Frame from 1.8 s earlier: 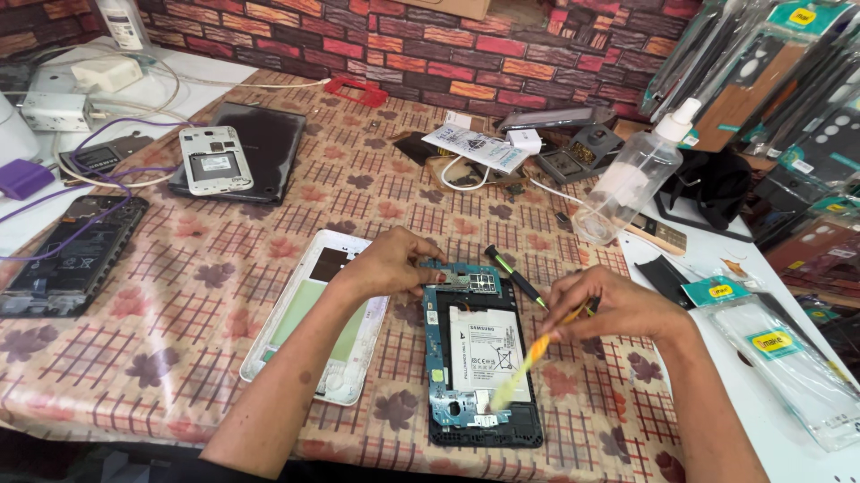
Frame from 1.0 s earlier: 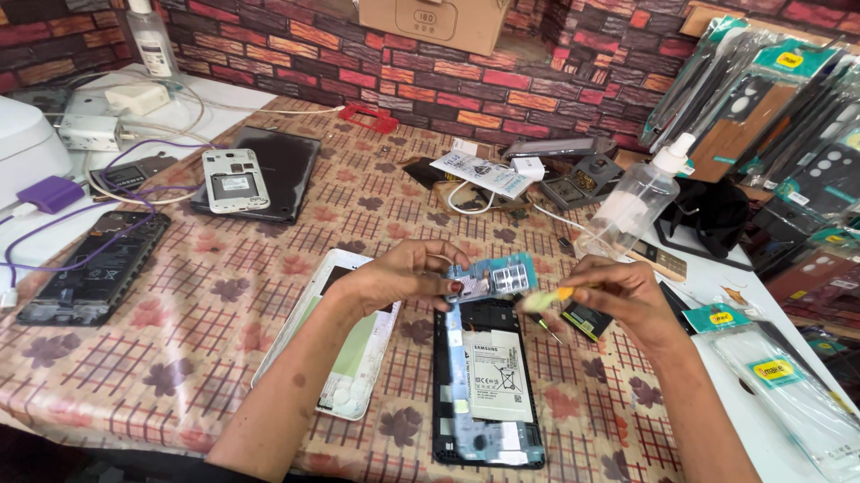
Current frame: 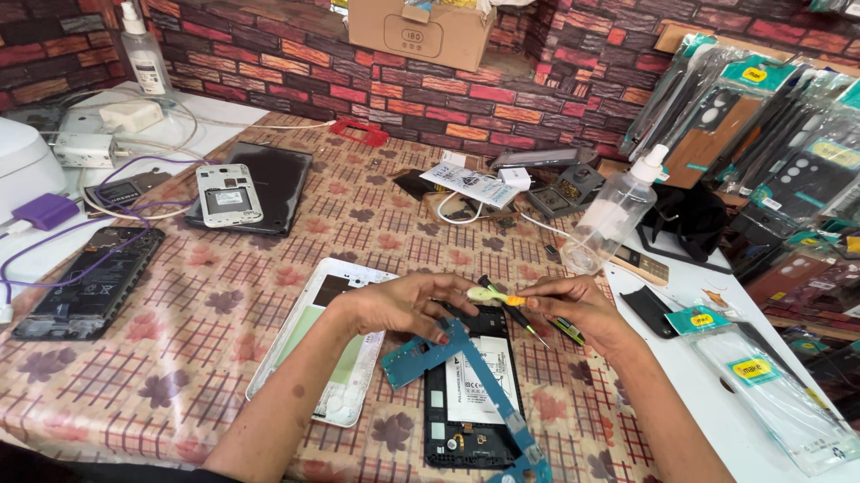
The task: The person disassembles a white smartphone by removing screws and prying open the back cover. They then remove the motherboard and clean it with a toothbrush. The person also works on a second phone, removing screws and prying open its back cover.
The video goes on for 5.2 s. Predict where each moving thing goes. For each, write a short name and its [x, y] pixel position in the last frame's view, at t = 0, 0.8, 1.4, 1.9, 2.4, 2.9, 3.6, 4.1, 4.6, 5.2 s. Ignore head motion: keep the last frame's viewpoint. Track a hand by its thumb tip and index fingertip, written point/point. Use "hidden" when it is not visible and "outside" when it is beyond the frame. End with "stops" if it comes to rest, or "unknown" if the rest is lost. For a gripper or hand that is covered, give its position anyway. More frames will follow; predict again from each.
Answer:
blue motherboard: [473, 360] [495, 378] [501, 384] [501, 388] [501, 393] [499, 393] [512, 385] [515, 387] [516, 382] [522, 385]
left hand: [442, 338]/[477, 289] [460, 349]/[479, 322] [457, 349]/[468, 334] [452, 355]/[467, 339] [451, 371]/[470, 346] [425, 399]/[467, 346] [444, 396]/[474, 343] [430, 412]/[477, 352] [425, 422]/[483, 348] [423, 421]/[485, 347]
right hand: [532, 306]/[522, 293] [539, 335]/[527, 322] [559, 349]/[544, 336] [553, 329]/[538, 317] [551, 340]/[536, 328] [541, 328]/[531, 315] [539, 334]/[527, 319] [533, 336]/[521, 320] [528, 346]/[515, 329] [529, 354]/[514, 339]

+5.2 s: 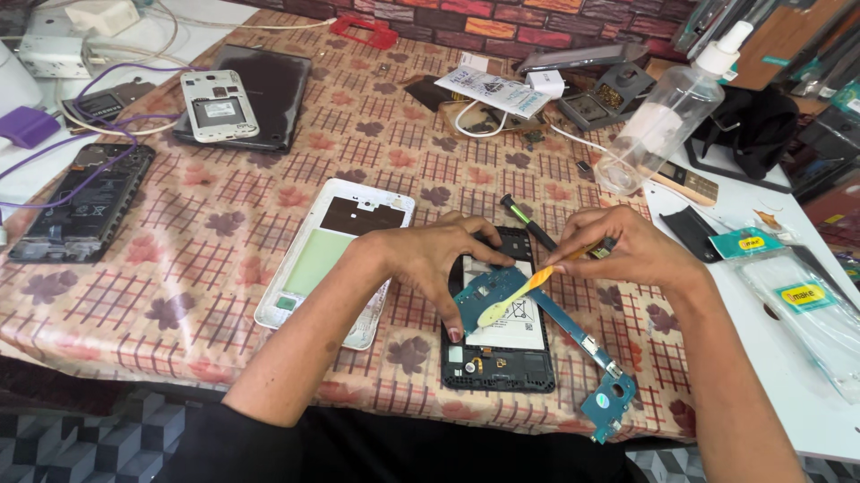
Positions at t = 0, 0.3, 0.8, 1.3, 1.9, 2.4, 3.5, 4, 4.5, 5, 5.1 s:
blue motherboard: [550, 309] [552, 307] [557, 306] [556, 304] [560, 294] [559, 283] [523, 304] [508, 276] [497, 272] stops
left hand: [445, 343]/[510, 269] [431, 343]/[509, 267] [434, 335]/[507, 269] [432, 324]/[509, 270] [467, 324]/[503, 270] [492, 300]/[492, 271] [465, 292]/[490, 260] [465, 245]/[482, 212] [445, 241]/[472, 219] [445, 239]/[474, 223] [455, 240]/[473, 223]
right hand: [558, 277]/[543, 261] [551, 277]/[537, 263] [552, 284]/[538, 269] [544, 276]/[529, 258] [578, 260]/[563, 243] [599, 268]/[583, 255] [582, 253]/[568, 238] [583, 235]/[573, 218] [581, 250]/[569, 236] [597, 284]/[582, 275] [595, 286]/[579, 275]

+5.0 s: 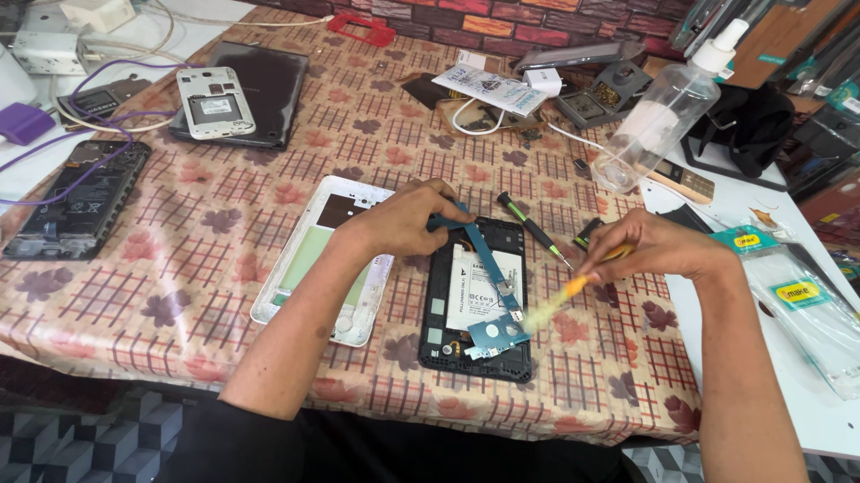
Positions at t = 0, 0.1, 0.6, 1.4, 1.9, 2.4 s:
left hand: [440, 237]/[470, 221] [450, 238]/[469, 221] [460, 240]/[471, 225] stops
right hand: [592, 282]/[578, 273] [590, 284]/[574, 273] [563, 277]/[548, 265] [528, 293]/[513, 278] [574, 273]/[559, 260] [576, 267]/[562, 255]

